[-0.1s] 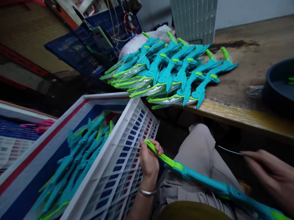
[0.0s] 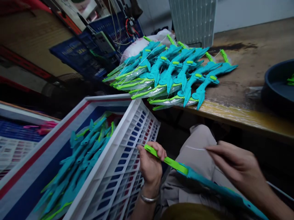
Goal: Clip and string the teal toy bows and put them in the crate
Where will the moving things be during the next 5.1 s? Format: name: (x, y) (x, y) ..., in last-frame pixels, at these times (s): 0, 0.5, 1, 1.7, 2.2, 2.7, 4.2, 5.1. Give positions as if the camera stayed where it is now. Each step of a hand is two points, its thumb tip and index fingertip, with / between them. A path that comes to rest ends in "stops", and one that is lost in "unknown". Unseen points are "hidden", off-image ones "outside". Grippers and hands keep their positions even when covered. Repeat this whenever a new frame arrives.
teal and green toy bow: (221, 191) (209, 185) (215, 180) (215, 180) (218, 182) (218, 175) (221, 181) (222, 183)
white bowstring: (200, 149) (152, 177) (153, 175) (153, 175) (208, 174) (223, 157) (228, 149) (229, 146)
left hand: (139, 145)/(157, 151) (131, 163)/(152, 182) (136, 160)/(154, 180) (137, 159)/(154, 179) (139, 153)/(161, 164) (155, 155)/(159, 142) (175, 149)/(179, 156) (183, 150)/(184, 159)
right hand: (214, 153)/(208, 154) (166, 173)/(150, 174) (165, 172)/(150, 170) (164, 173)/(150, 172) (159, 168)/(155, 170) (160, 157)/(158, 156) (174, 159)/(183, 158) (184, 147)/(185, 153)

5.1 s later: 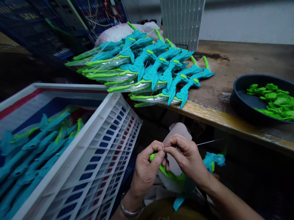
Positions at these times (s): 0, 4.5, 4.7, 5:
teal and green toy bow: (198, 177) (133, 44) stops
right hand: (165, 146)/(166, 152) (242, 86)/(244, 83) (237, 89)/(242, 86) (255, 86)/(253, 86)

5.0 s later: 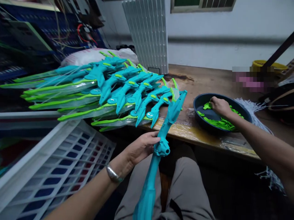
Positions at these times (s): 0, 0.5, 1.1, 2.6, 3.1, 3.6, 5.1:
teal and green toy bow: (161, 147) (156, 157) (157, 163) outside (154, 188) (135, 144) hidden
small green plastic clip: (208, 106) (186, 153) (168, 172) outside (161, 197) (131, 153) hidden
left hand: (164, 140)/(165, 137) (165, 151)/(162, 139) (159, 160)/(161, 145) outside/(149, 203) (163, 198)/(160, 178) (133, 143)/(138, 135) unknown
right hand: (210, 103)/(209, 102) (188, 155)/(186, 141) (169, 174)/(171, 168) outside/(154, 205) (157, 209)/(166, 183) (197, 110)/(196, 111) (141, 139)/(134, 134)

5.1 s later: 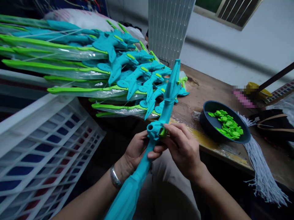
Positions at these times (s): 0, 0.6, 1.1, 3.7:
small green plastic clip: (163, 131) (167, 135) (169, 137) hidden
right hand: (165, 136)/(162, 129) (167, 137)/(167, 132) (171, 137)/(169, 136) (250, 157)/(250, 159)

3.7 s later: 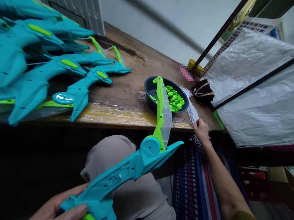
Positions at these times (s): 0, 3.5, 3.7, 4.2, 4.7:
teal and green toy bow: hidden hidden (110, 210) (112, 211) outside
white bowstring: (195, 122) (170, 131) (164, 135) (136, 153) (34, 217)
right hand: (190, 121)/(190, 122) (175, 133)/(173, 135) unknown

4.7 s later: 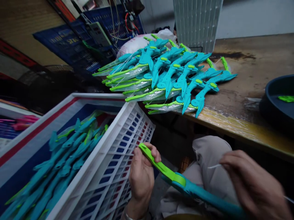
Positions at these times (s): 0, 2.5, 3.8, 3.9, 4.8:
teal and green toy bow: (221, 205) hidden (174, 192) stops
white bowstring: (215, 166) (153, 138) (223, 178) (227, 180) (216, 173)
right hand: (216, 164)/(208, 169) (154, 118)/(150, 124) (155, 147)/(157, 156) (155, 148)/(158, 157) (160, 142)/(160, 146)

